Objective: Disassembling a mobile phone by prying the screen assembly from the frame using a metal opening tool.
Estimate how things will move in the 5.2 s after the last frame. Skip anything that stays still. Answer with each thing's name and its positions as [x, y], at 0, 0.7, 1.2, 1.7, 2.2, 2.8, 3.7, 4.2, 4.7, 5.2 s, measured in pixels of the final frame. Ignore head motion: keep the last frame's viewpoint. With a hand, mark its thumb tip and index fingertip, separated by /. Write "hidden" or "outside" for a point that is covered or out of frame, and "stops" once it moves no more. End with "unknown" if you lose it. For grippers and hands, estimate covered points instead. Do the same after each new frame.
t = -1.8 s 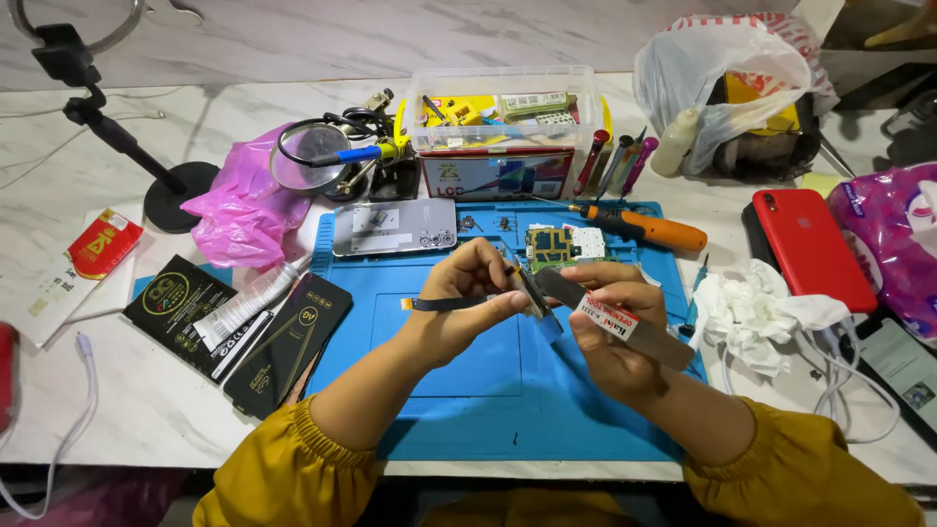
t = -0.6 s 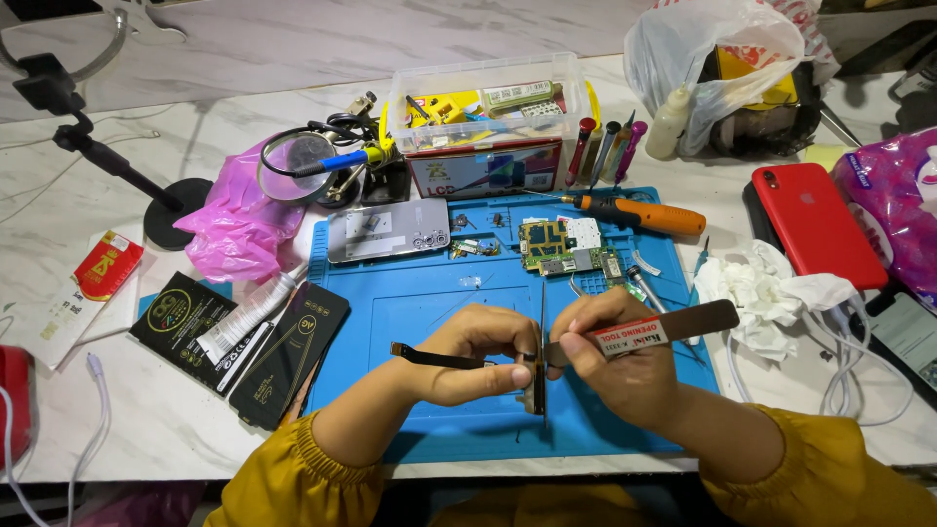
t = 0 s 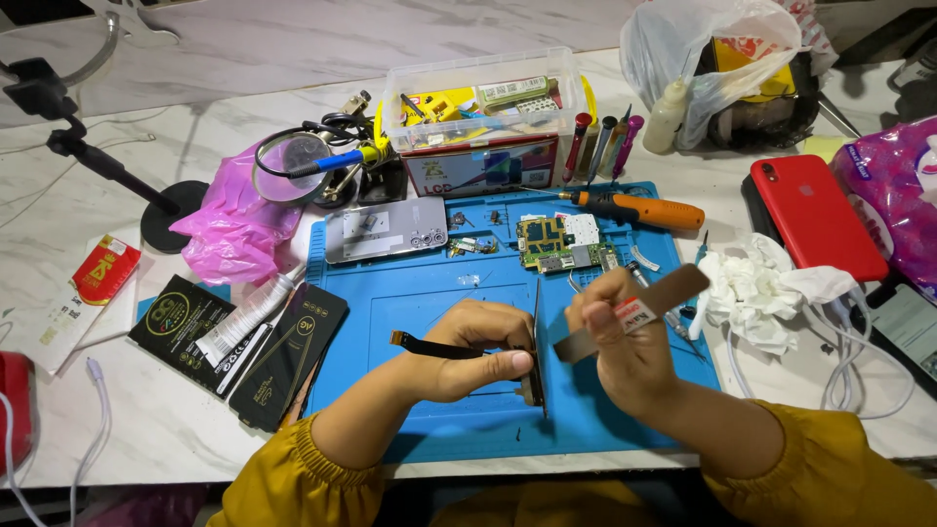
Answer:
phone screen assembly with flex cable: [537, 356] [544, 356] [546, 359] [541, 354] [546, 354] [553, 357] [532, 310] [519, 318] [523, 332] [533, 350]
metal opening tool with red and white label: [632, 313] [654, 367] [654, 385] [651, 396] [650, 412] [650, 419] hidden hidden [624, 393] [641, 399]
left hand: [536, 357]/[517, 376] [536, 368]/[519, 381] [541, 372]/[521, 383] [534, 354]/[516, 370] [540, 363]/[519, 377] [551, 376]/[536, 386] [517, 313]/[504, 335] [506, 316]/[490, 336] [519, 341]/[502, 354] [533, 368]/[530, 384]
right hand: [596, 300]/[589, 327] [596, 347]/[606, 341] [580, 355]/[607, 347] [576, 363]/[599, 360] [577, 368]/[594, 369] [585, 369]/[603, 371] [586, 502]/[635, 510] outside [588, 376]/[592, 356] [579, 368]/[572, 367]

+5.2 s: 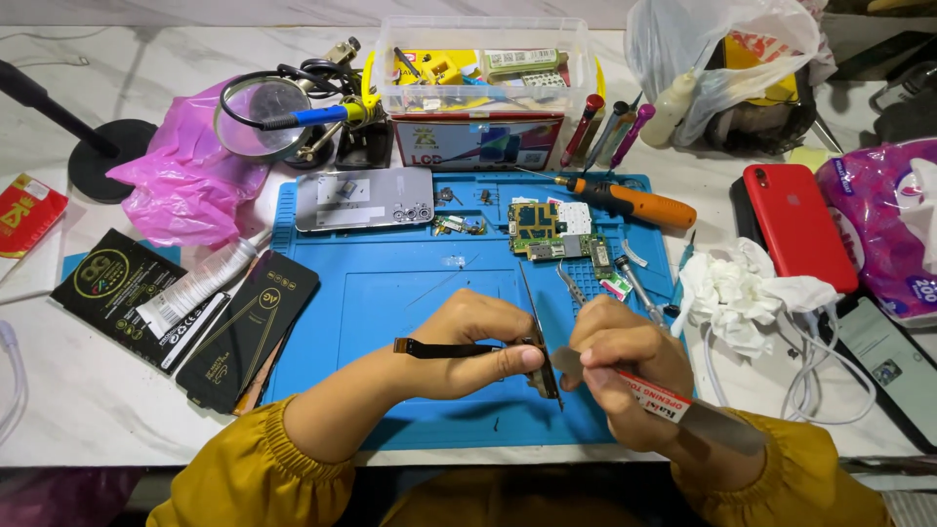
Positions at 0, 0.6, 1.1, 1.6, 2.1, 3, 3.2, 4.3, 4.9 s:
phone screen assembly with flex cable: [539, 340] [541, 342] [541, 341] [531, 317] [538, 324] [540, 326] [542, 327] [545, 309] [559, 334]
metal opening tool with red and white label: [657, 400] [656, 408] [664, 416] [658, 393] [646, 363] [658, 359] [660, 372] [626, 348] [661, 338]
left hand: [541, 359]/[530, 374] [543, 367]/[545, 382] [543, 365]/[530, 381] [524, 320]/[526, 346] [534, 334]/[546, 350] [537, 338]/[537, 359] [538, 339]/[541, 365] [519, 300]/[507, 326] [539, 355]/[542, 360]
right hand: [591, 362]/[586, 362] [593, 354]/[593, 369] [583, 367]/[588, 388] [580, 362]/[583, 368] [566, 341]/[575, 321] [578, 337]/[596, 339] [577, 346]/[596, 352] [556, 351]/[566, 355] [592, 321]/[599, 325]

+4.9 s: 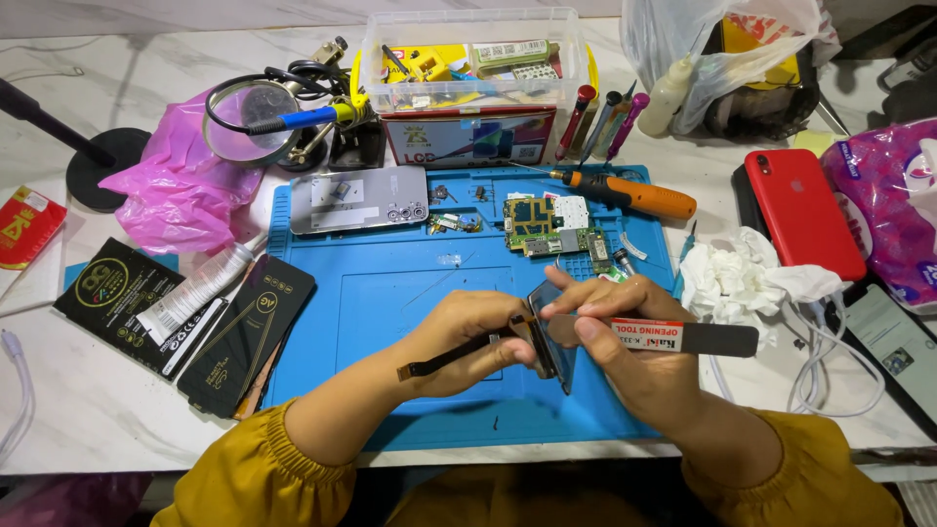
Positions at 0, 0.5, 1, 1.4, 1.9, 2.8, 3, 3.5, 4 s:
phone screen assembly with flex cable: [550, 334] [547, 352] [530, 303] [518, 290] [513, 297] [525, 311] [526, 305] [544, 312] [543, 312]
metal opening tool with red and white label: [654, 335] [642, 336] [647, 359] [656, 382] [657, 359] [657, 376] [656, 382] [667, 388] [675, 395]
left hand: [530, 355]/[535, 359] [539, 368]/[540, 377] [561, 392]/[528, 387] [556, 386]/[525, 379] [564, 379]/[526, 374] [556, 373]/[556, 359] [550, 369]/[545, 363] [556, 378]/[556, 368] [563, 388]/[548, 376]
right hand: [584, 320]/[590, 323] [580, 324]/[581, 323] [583, 350]/[581, 340] [581, 378]/[576, 363] [579, 351]/[576, 343] [568, 354]/[573, 353] [572, 357]/[569, 358] [578, 366]/[583, 366] [581, 371]/[586, 367]

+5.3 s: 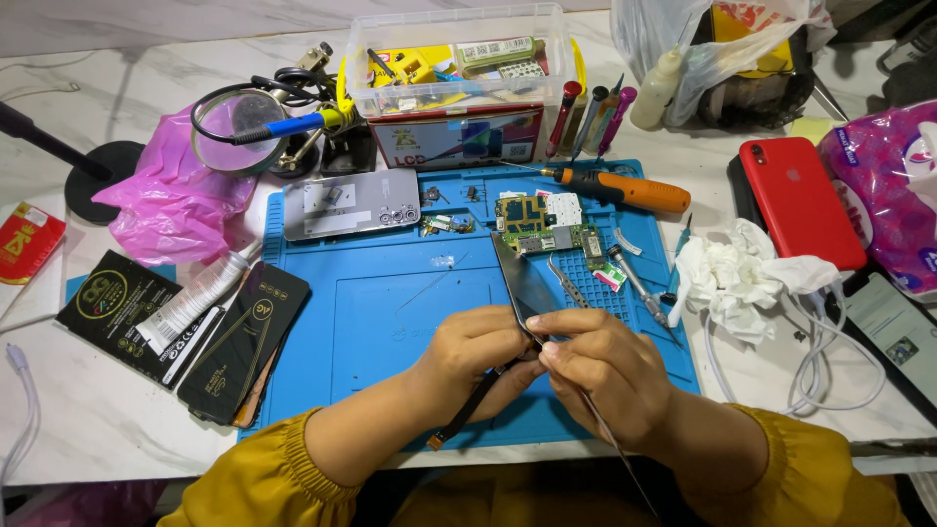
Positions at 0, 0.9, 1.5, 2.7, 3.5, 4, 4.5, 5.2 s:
phone screen assembly with flex cable: [527, 300] [526, 299] [526, 297] [522, 348] [542, 353] [540, 360] [546, 376] [530, 383]
metal opening tool with red and white label: [602, 427] [640, 407] [629, 417] [624, 423] [659, 405] [659, 419] [637, 394] [668, 467]
left hand: [543, 360]/[522, 365] [544, 365]/[511, 371] [541, 361]/[515, 369] [545, 419]/[533, 405] [543, 368]/[535, 345] [543, 382]/[505, 364] [537, 410]/[545, 398] [531, 437]/[540, 424]
right hand: [548, 365]/[551, 356] [569, 366]/[566, 358] [552, 364]/[557, 360] [568, 390]/[571, 385] [577, 360]/[577, 355] [562, 385]/[569, 366] [580, 415]/[605, 380] [589, 454]/[600, 442]

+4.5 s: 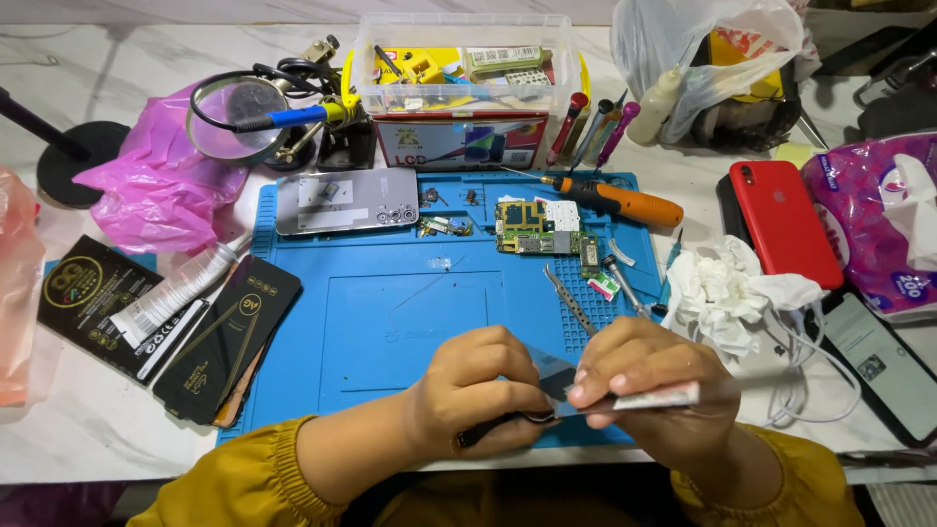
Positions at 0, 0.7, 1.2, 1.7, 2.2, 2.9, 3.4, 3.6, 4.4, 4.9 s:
metal opening tool with red and white label: [644, 401] [676, 474] [674, 471] [654, 501] [632, 515] [679, 413] [675, 436] [673, 460] [659, 442] [682, 462]
left hand: [542, 415]/[549, 403] [536, 442]/[543, 429] [527, 446]/[543, 427] [526, 436]/[541, 421] [531, 425]/[541, 418] [532, 428]/[547, 413] [532, 432]/[546, 417] stops
right hand: [586, 421]/[613, 387] [595, 460]/[606, 449] [594, 466]/[607, 451] [590, 456]/[607, 472] [588, 458]/[580, 453] [608, 427]/[627, 412] [598, 437]/[613, 430] [590, 442]/[609, 439] [578, 428]/[597, 426] [599, 454]/[617, 443]

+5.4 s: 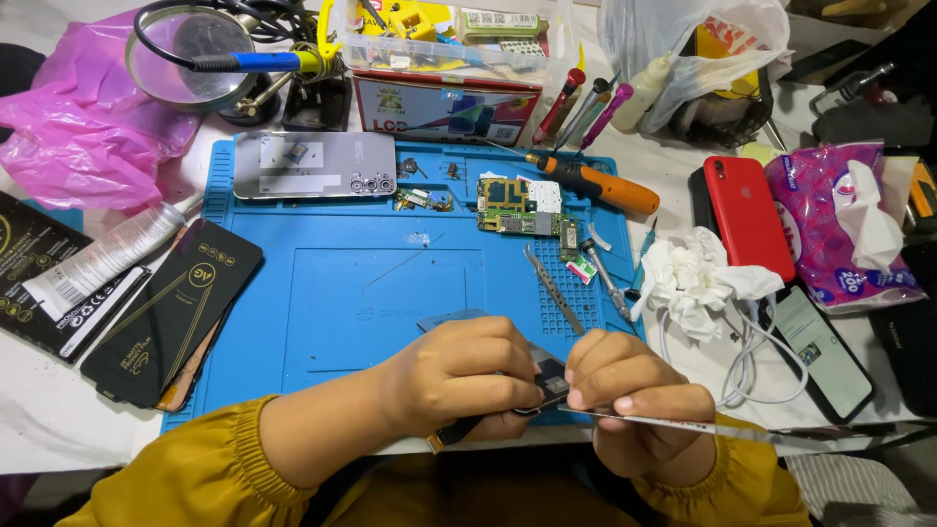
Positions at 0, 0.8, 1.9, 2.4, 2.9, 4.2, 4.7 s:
phone screen assembly with flex cable: [542, 369] [541, 364] [542, 365] [538, 369] [545, 350] [563, 327] [541, 356]
metal opening tool with red and white label: [691, 426] [669, 454] [680, 406] [665, 434] [690, 399] [630, 361] [620, 364]
left hand: [528, 415]/[540, 396] [528, 412]/[533, 392] [531, 389]/[524, 384] [536, 401]/[527, 391] [535, 373]/[529, 357] [551, 414]/[536, 311] [547, 402]/[535, 330]
right hand: [610, 421]/[625, 415] [581, 418]/[605, 422] [592, 391]/[614, 384] [577, 410]/[598, 405] [637, 397]/[654, 385] [573, 345]/[574, 349] [554, 365]/[564, 357]

